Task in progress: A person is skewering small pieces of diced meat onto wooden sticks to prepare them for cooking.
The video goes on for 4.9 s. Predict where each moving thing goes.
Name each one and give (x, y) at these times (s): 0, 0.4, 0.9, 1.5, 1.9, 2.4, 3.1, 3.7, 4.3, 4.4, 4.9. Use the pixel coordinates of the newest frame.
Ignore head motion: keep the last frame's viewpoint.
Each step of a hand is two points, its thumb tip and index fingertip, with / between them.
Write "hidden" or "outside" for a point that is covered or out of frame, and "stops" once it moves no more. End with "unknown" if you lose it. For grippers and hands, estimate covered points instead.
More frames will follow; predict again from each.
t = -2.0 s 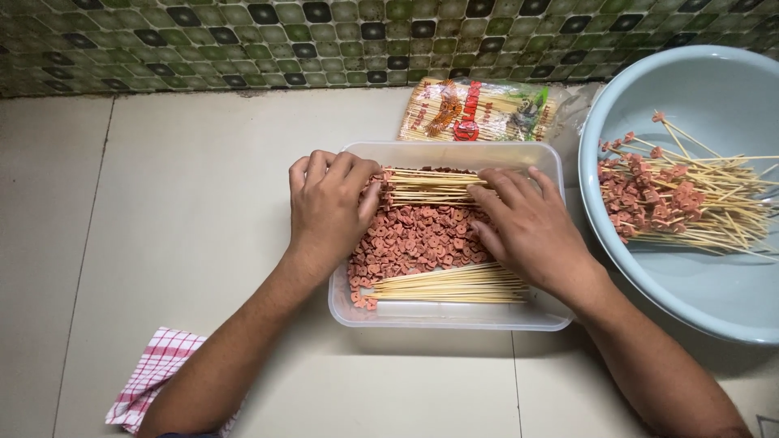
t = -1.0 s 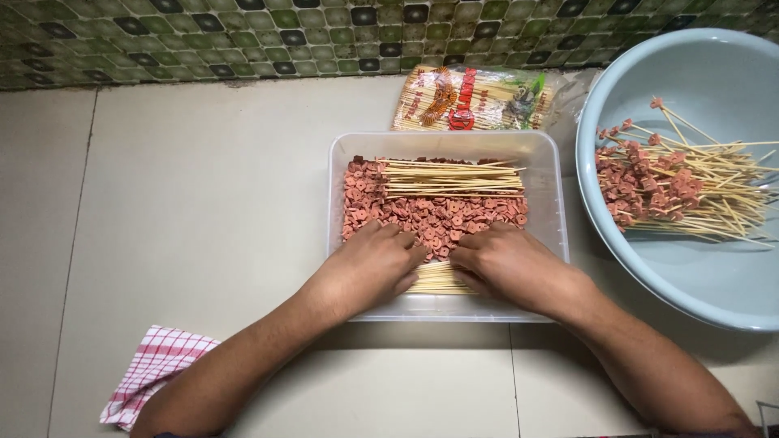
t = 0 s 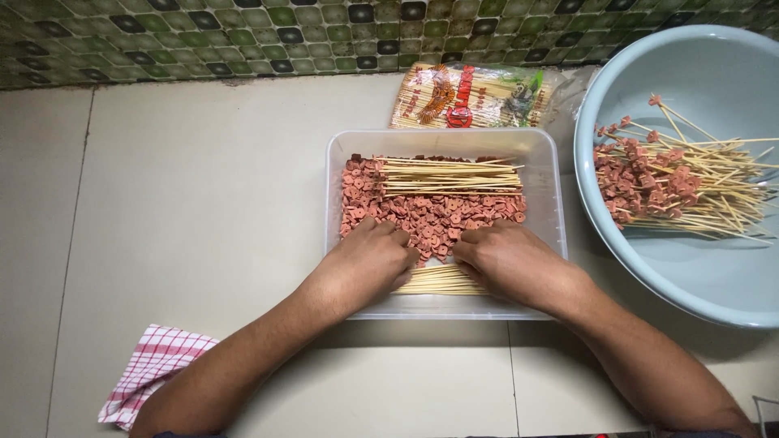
thin bamboo skewer: hidden (452, 256) (492, 208) (516, 222) (519, 225) (512, 226) (512, 228) (512, 229) (505, 224) (502, 222) (438, 175)
small pink meat slice: hidden hidden hidden hidden hidden (415, 213) (425, 217) (430, 221) (426, 221) (419, 212) (367, 171)
left hand: (399, 278)/(400, 263) (415, 257)/(411, 247) (401, 205)/(408, 195) (412, 238)/(418, 220) (397, 242)/(410, 235) (404, 220)/(411, 210) (414, 225)/(420, 212) (417, 229)/(425, 210) (415, 229)/(419, 218) (410, 218)/(412, 209) (358, 167)/(361, 164)
right hand: (469, 268)/(466, 260) (474, 264)/(465, 255) (478, 210)/(471, 204) (476, 217)/(464, 210) (474, 220)/(460, 211) (472, 224)/(460, 216) (468, 224)/(458, 218) (465, 225)/(452, 219) (463, 225)/(449, 217) (467, 221)/(453, 208) (485, 190)/(476, 177)

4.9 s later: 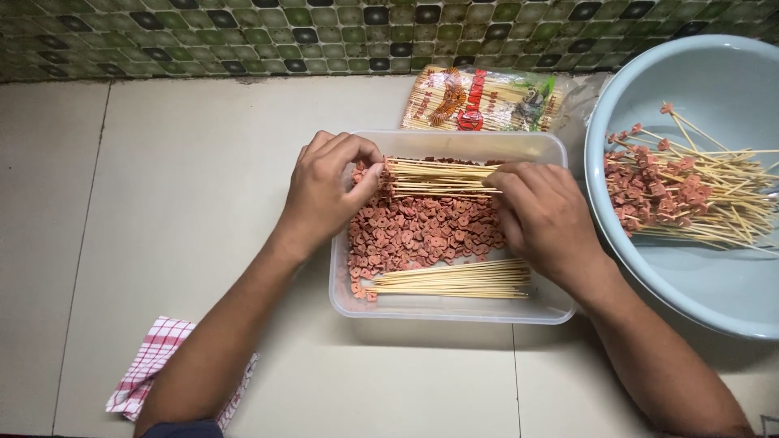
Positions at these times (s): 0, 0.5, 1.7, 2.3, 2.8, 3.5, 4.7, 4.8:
left hand: (374, 167)/(378, 165) (369, 163)/(375, 160) (429, 240)/(433, 224) (424, 262)/(421, 248) (422, 283)/(423, 263) (412, 283)/(413, 263) (406, 226)/(404, 215) (414, 229)/(411, 217)
right hand: (498, 194)/(490, 181) (489, 209)/(476, 173) (481, 232)/(461, 210) (474, 271)/(473, 265) (474, 278)/(469, 263) (479, 278)/(474, 265) (479, 228)/(474, 222) (477, 230)/(471, 225)

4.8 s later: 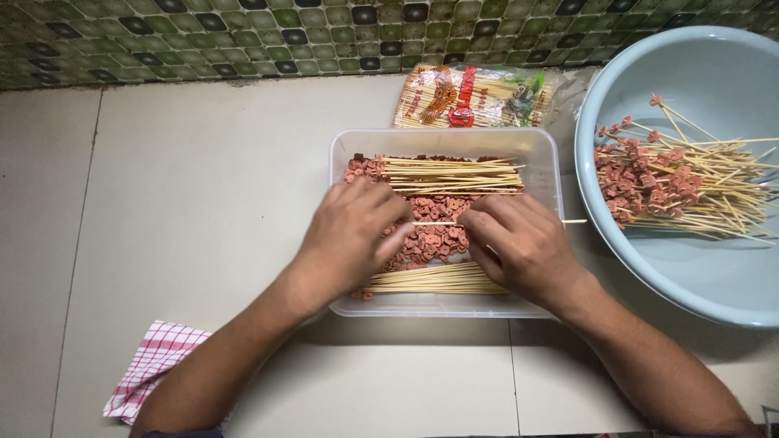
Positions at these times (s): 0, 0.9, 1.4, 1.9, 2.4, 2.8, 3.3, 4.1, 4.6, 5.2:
thin bamboo skewer: (495, 223) (532, 233) (533, 233) (532, 234) (531, 233) (529, 233) (531, 229) (528, 231) stops
left hand: (406, 228)/(403, 216) (406, 258)/(413, 246) (407, 256)/(414, 251) (410, 259)/(415, 253) (407, 263)/(410, 253) (409, 270)/(414, 253) (417, 227)/(424, 205) (427, 235)/(435, 212) (425, 233)/(429, 206) (426, 233)/(424, 223)
right hand: (470, 227)/(463, 221) (469, 239)/(463, 228) (472, 242)/(464, 227) (469, 242)/(463, 229) (467, 241)/(464, 231) (467, 242)/(462, 230) (476, 218)/(470, 218) (469, 231)/(463, 227) stops

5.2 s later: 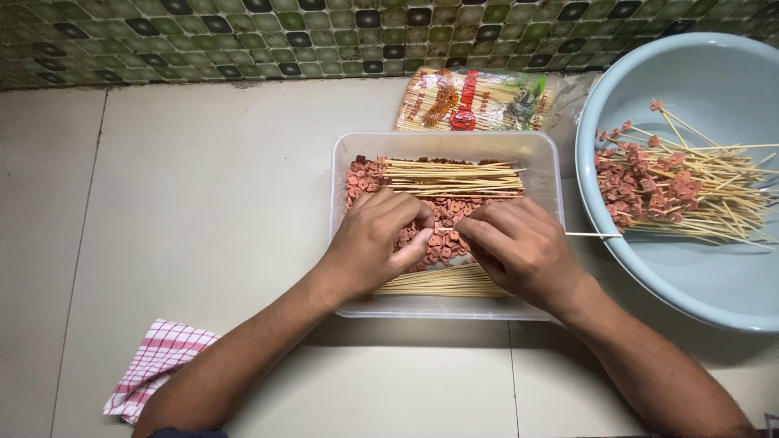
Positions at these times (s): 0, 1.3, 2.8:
thin bamboo skewer: (526, 231) (442, 178) hidden
small pink meat slice: (433, 227) (369, 173) hidden
left hand: (428, 236)/(426, 226) (358, 172)/(358, 168) (402, 300)/(406, 279)
right hand: (469, 232)/(462, 228) (479, 206)/(471, 177) (470, 282)/(460, 275)

